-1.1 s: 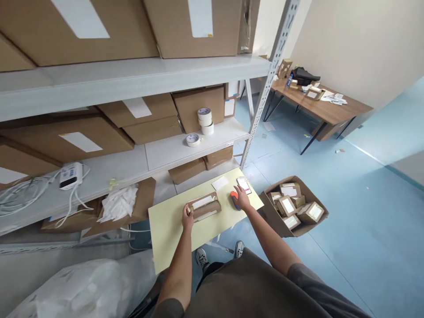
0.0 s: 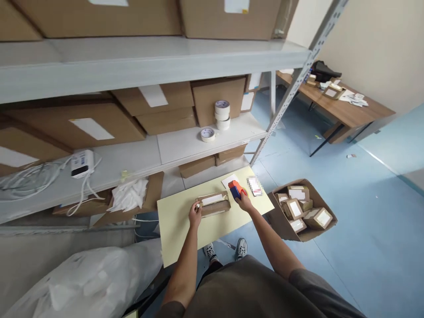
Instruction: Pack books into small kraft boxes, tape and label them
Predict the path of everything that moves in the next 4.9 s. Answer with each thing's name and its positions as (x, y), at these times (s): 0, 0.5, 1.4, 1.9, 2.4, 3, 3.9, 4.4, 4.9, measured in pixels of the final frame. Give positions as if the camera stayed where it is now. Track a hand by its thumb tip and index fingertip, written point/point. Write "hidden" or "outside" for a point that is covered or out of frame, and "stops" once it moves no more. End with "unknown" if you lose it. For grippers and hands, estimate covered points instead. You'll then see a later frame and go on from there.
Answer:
small kraft box: (213, 205) (212, 207) (212, 207) (212, 207) (212, 207) (216, 204) (217, 203) (212, 207) (196, 212)
orange and blue tape dispenser: hidden hidden (220, 200) (222, 199) (223, 198) (226, 198) (250, 187) (241, 194) (206, 204)
left hand: (200, 207)/(199, 202) (187, 206)/(189, 202) (180, 202)/(183, 202) (189, 211)/(192, 212) (198, 209)/(189, 205) (211, 218)/(207, 198) (211, 217)/(207, 199) (205, 221)/(202, 200) (186, 228)/(181, 204)

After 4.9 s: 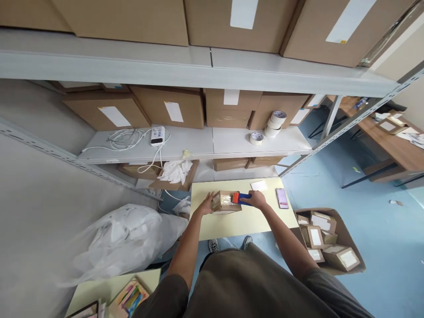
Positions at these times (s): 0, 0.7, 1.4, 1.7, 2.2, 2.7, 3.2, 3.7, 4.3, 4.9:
small kraft box: (227, 202) (229, 202) (256, 203) (249, 201) (234, 205) (248, 206) (248, 204) (233, 201) stops
orange and blue tape dispenser: (241, 198) (240, 200) (287, 206) (275, 204) (238, 203) (255, 205) (288, 211) (246, 202) (258, 200) (250, 203)
left hand: (216, 212)/(215, 191) (225, 193)/(224, 197) (252, 194)/(252, 200) (241, 191)/(242, 197) (225, 198)/(225, 202) (241, 200)/(237, 199) (239, 199)/(239, 200) (221, 194)/(220, 192) (233, 194)/(226, 192) (232, 194)/(227, 193)
right hand: (241, 199)/(248, 199) (240, 201)/(247, 200) (287, 206)/(295, 209) (276, 204)/(282, 206) (237, 204)/(243, 201) (255, 206)/(260, 204) (289, 212)/(296, 214) (246, 202)/(254, 203) (259, 201)/(267, 202) (250, 201)/(252, 199)

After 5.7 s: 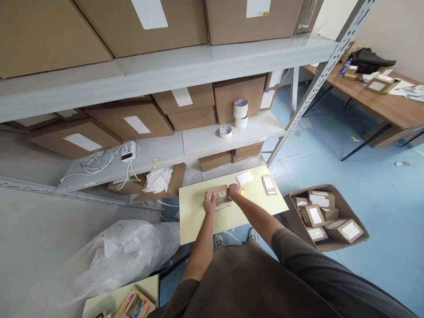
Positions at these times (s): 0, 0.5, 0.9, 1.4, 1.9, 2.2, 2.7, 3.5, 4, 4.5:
small kraft box: (218, 197) (220, 197) (219, 197) (218, 187) (221, 188) stops
orange and blue tape dispenser: (235, 192) (239, 187) (254, 195) stops
white adhesive label: hidden hidden hidden hidden hidden hidden hidden (252, 170) (269, 163) (251, 175)
left hand: (213, 192)/(210, 191) (213, 194)/(207, 193) (213, 192)/(207, 191) (214, 195)/(205, 188) (214, 202)/(213, 202) (221, 189)/(220, 184) (240, 179)/(237, 176) (248, 171)/(244, 171) (249, 164)/(245, 166) (248, 176)/(247, 181)
right hand: (229, 196)/(230, 191) (239, 189)/(243, 189) (238, 196)/(238, 193) (231, 186)/(227, 187) (226, 198)/(228, 194) (238, 189)/(240, 181) (247, 180)/(246, 176) (258, 167)/(259, 171) (274, 161)/(274, 164) (254, 170)/(252, 164)

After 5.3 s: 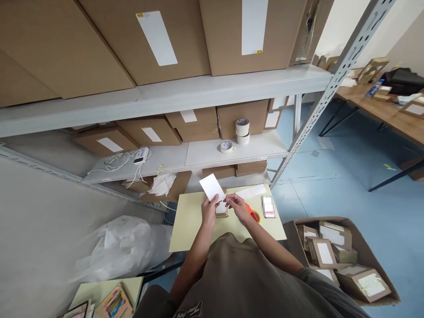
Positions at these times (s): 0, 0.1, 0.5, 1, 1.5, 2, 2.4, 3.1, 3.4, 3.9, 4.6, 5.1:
white adhesive label: (212, 188) (213, 190) (221, 205) (193, 197) (157, 213) (124, 221) (154, 215) (202, 209) (209, 202) (213, 203) (214, 205) (214, 207)
label backing paper: hidden hidden hidden (227, 192) (181, 199) (162, 185) hidden hidden hidden hidden hidden hidden
left hand: (218, 195)/(219, 194) (219, 196)/(219, 195) (225, 202)/(224, 198) (181, 201)/(188, 203) (144, 217)/(153, 217) (116, 223)/(127, 223) (157, 212)/(161, 215) (197, 212)/(195, 211) (203, 208)/(201, 206) (206, 206)/(203, 204) (208, 210)/(206, 207) (208, 211)/(206, 210)
right hand: (226, 200)/(225, 200) (225, 200)/(225, 201) (226, 202)/(226, 204) (237, 196)/(238, 197) (180, 200)/(186, 202) (158, 185)/(163, 184) (160, 208)/(162, 215) (202, 212)/(206, 217) (208, 206)/(213, 211) (214, 208)/(219, 202) (217, 211)/(220, 206) (217, 212)/(221, 207)

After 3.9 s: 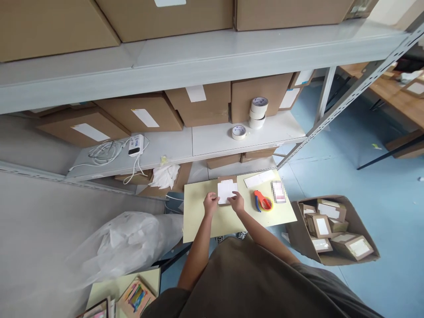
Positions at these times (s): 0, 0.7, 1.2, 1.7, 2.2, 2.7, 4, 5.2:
small kraft box: (228, 189) (228, 189) (228, 189) (228, 189) (228, 190) (217, 190) (362, 221) (340, 227)
left hand: (219, 197)/(216, 194) (219, 199)/(218, 197) (219, 200)/(218, 199) (220, 200)/(220, 198) (223, 201)/(221, 191) (212, 198)/(210, 191) (400, 220)/(385, 204) (271, 184)/(268, 172)
right hand: (228, 198)/(231, 191) (229, 200)/(232, 194) (229, 201)/(233, 195) (228, 201)/(233, 191) (237, 205)/(241, 200) (216, 200)/(216, 204) (408, 250)/(409, 256) (284, 187)/(290, 178)

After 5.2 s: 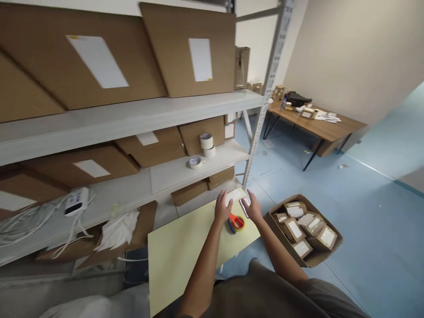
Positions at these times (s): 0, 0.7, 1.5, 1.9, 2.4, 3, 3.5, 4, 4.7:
orange and blue tape dispenser: (235, 223) (233, 219) (224, 207) (218, 200) (199, 206) (184, 203) (175, 178) (173, 178) (180, 175)
left hand: (231, 200)/(227, 190) (208, 242)/(201, 230) (224, 259)/(220, 247) (205, 229)/(204, 220) (174, 210)/(179, 210) (144, 210)/(150, 207) (120, 225)/(98, 214) (134, 233)/(124, 221) (145, 295)/(138, 282)
right hand: (242, 199)/(246, 190) (233, 230)/(232, 221) unknown

